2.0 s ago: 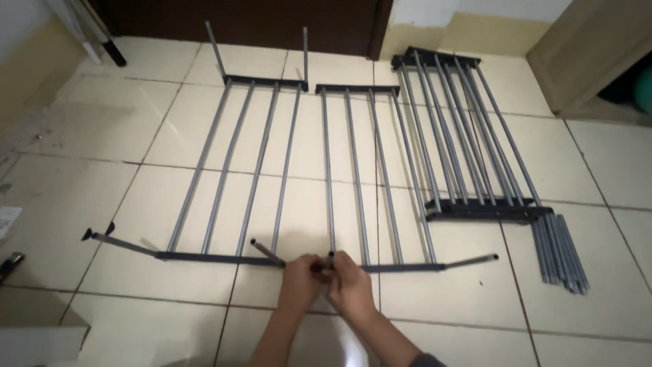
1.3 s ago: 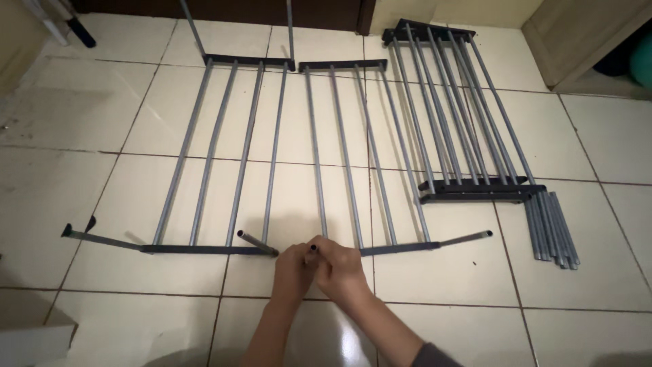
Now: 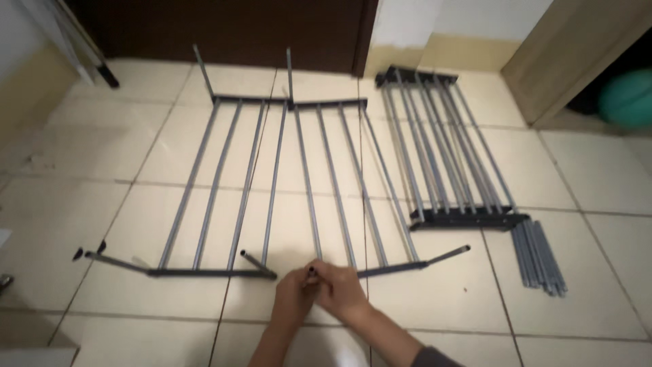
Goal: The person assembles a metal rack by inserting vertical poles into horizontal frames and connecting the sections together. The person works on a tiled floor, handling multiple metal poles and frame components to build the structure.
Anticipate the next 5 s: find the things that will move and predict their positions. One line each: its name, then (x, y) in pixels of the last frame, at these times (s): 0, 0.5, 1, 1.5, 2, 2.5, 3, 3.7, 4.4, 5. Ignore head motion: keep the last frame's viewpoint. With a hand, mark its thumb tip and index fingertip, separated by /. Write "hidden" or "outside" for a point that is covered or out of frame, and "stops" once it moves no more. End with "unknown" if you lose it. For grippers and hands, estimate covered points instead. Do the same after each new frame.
gray four-bar rack shelf: (344, 180) (348, 179) (349, 184) (342, 188) (364, 190) (354, 182) (332, 209) (307, 253) (354, 197) (357, 231)
short gray metal pole: (311, 273) (314, 272) (307, 277) (303, 271) (295, 249) (268, 201) (179, 146) outside outside (404, 113)
left hand: (317, 283)/(313, 276) (316, 282)/(312, 280) (315, 284)/(313, 278) (313, 288)/(307, 281) (305, 272)/(303, 268) (311, 266)/(295, 246) (330, 283)/(228, 254) (147, 220)/(220, 113) (271, 113)/(293, 105) (324, 324)/(312, 267)
right hand: (321, 276)/(309, 271) (325, 273)/(311, 267) (321, 276)/(303, 268) (464, 265)/(473, 246) (462, 260)/(467, 253) (465, 253)/(465, 249) (444, 283)/(429, 274) (422, 287)/(432, 275) (422, 301)/(414, 321) (415, 280)/(405, 294)

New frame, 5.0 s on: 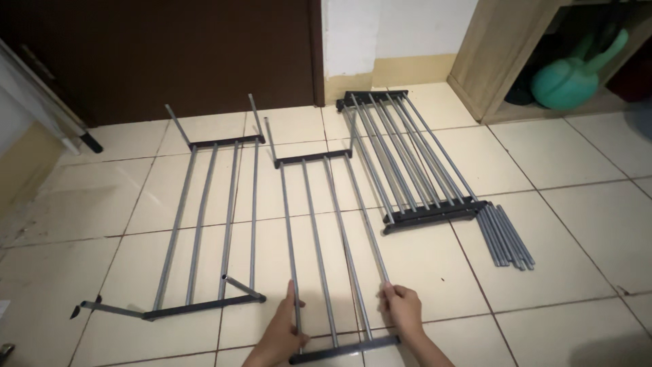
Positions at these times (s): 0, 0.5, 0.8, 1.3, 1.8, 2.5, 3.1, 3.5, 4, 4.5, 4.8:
gray four-bar rack shelf: (328, 245) (327, 224) (325, 222) (325, 218) stops
short gray metal pole: (352, 133) (351, 123) (349, 120) (343, 119) (338, 122) (340, 120) (341, 127) (341, 120) stops
short gray metal pole: hidden hidden hidden (490, 236) (349, 283) (292, 316) (294, 316) (293, 317) (298, 311) (303, 320) (305, 321)
left hand: (305, 338)/(289, 285) (303, 311)/(287, 275) (306, 347)/(290, 296) (297, 327)/(293, 297) (298, 321)/(296, 310) (296, 322)/(294, 317) (294, 319)/(296, 316) (296, 319)/(294, 318) (299, 317)/(296, 308) (302, 322)/(300, 314) (300, 324)/(301, 319)
right hand: (387, 283)/(381, 298) (430, 265)/(434, 253) (476, 252)/(488, 243) (485, 266)/(488, 262) (323, 292)/(321, 291) (303, 316)/(294, 310) (300, 321)/(290, 313) (305, 320)/(289, 317) (313, 289)/(309, 273) (291, 254)/(302, 250) (297, 257)/(303, 252)

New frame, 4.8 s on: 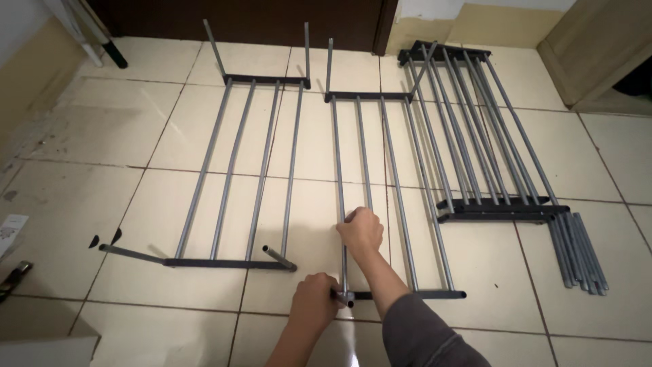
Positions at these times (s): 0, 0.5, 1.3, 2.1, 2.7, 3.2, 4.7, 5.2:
gray four-bar rack shelf: (381, 187) (379, 186) (383, 184) (379, 181) (378, 178) (377, 182) (381, 173) (382, 177)
short gray metal pole: (423, 69) (418, 68) (418, 70) (418, 65) (418, 59) (415, 68) (425, 65) (438, 65)
short gray metal pole: (344, 299) (344, 300) (348, 293) (344, 291) (345, 291) (347, 294) (345, 271) (333, 275)
left hand: (339, 301)/(340, 295) (337, 296)/(338, 291) (343, 299)/(341, 292) (340, 296)/(339, 291) (338, 296)/(338, 291) (339, 294)/(341, 291) (335, 281)/(336, 273) (337, 287)/(333, 278)
right hand: (342, 228)/(349, 223) (338, 222)/(344, 213) (342, 224)/(337, 216) (338, 217)/(331, 212) (338, 214)/(332, 214) (340, 220)/(347, 229) (345, 277)/(340, 268) (340, 283)/(333, 266)

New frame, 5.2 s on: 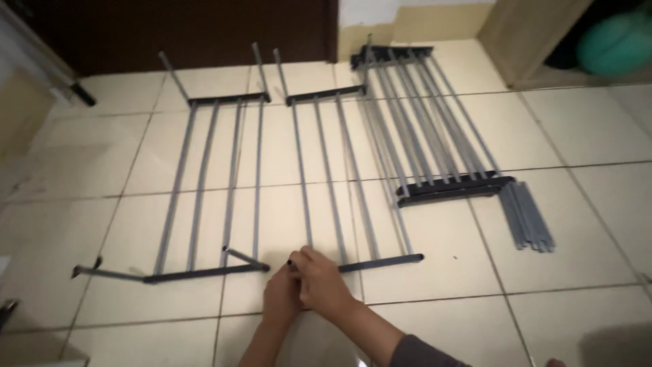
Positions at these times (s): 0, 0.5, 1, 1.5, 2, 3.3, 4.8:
short gray metal pole: hidden hidden (503, 203) (513, 211) (443, 233) (429, 247) (413, 246)
left hand: (308, 279)/(303, 272) (313, 294)/(295, 276) (361, 306)/(355, 288) (360, 298)/(357, 259) (361, 293)/(357, 255) (363, 296)/(352, 254) (365, 290)/(354, 250)
right hand: (305, 274)/(295, 259) (510, 238)/(518, 225) (502, 218)/(513, 212) (497, 217)/(500, 212) (435, 235)/(433, 233) (431, 253)/(424, 248) (433, 249)/(430, 252)

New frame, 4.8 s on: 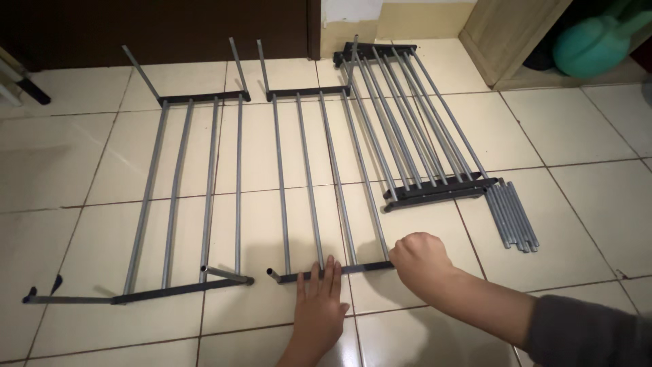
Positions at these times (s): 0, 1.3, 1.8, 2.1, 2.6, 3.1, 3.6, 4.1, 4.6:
gray four-bar rack shelf with corner posts: (196, 187) (196, 187) (196, 187) (196, 187) (196, 187) (196, 187) (196, 187) (174, 197) (162, 122)
short gray metal pole: (395, 261) (400, 265) (399, 265) (399, 264) (401, 267) (411, 261) stops
left hand: (346, 307)/(336, 265) (349, 312)/(333, 267) (348, 310)/(335, 265) (350, 310)/(335, 264) (349, 312)/(333, 269) (191, 302)/(169, 305) (127, 289)/(79, 302) (42, 301)/(56, 304) (2, 305)/outside
right hand: (415, 263)/(413, 267) (417, 258)/(416, 261) (420, 260)/(428, 264) (418, 261)/(421, 266) (415, 257)/(416, 258) (330, 337)/(317, 323) (237, 311)/(240, 269) (234, 289)/(225, 287) (276, 268)/(266, 262)

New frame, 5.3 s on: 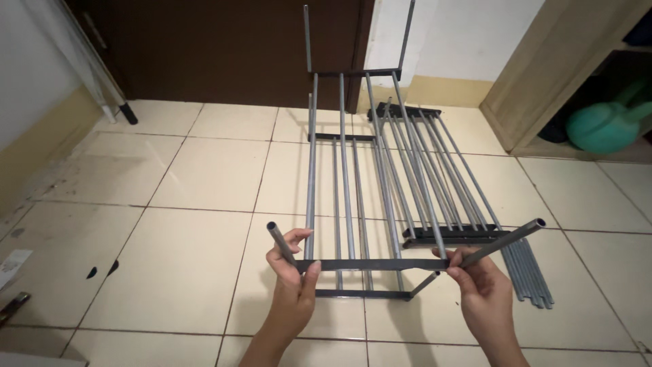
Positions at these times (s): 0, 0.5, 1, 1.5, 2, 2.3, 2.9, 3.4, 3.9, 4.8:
gray four-bar rack shelf with corner posts: (362, 158) (365, 163) (361, 167) (363, 172) (363, 174) (362, 176) (352, 174) (356, 173) (359, 169) (353, 185)
left hand: (315, 262)/(298, 246) (320, 261)/(299, 243) (316, 260)/(297, 242) (314, 261)/(296, 242) (313, 263)/(297, 249) (311, 264)/(296, 254) (315, 272)/(296, 261) (316, 270)/(297, 259) (327, 269)/(308, 254) (312, 280)/(304, 259)
right hand: (452, 268)/(451, 261) (448, 266)/(447, 261) (442, 269)/(443, 263) (442, 270)/(442, 264) (440, 270)/(440, 266) (441, 273)/(440, 268) (439, 273)/(437, 264) (441, 273)/(440, 266) stops

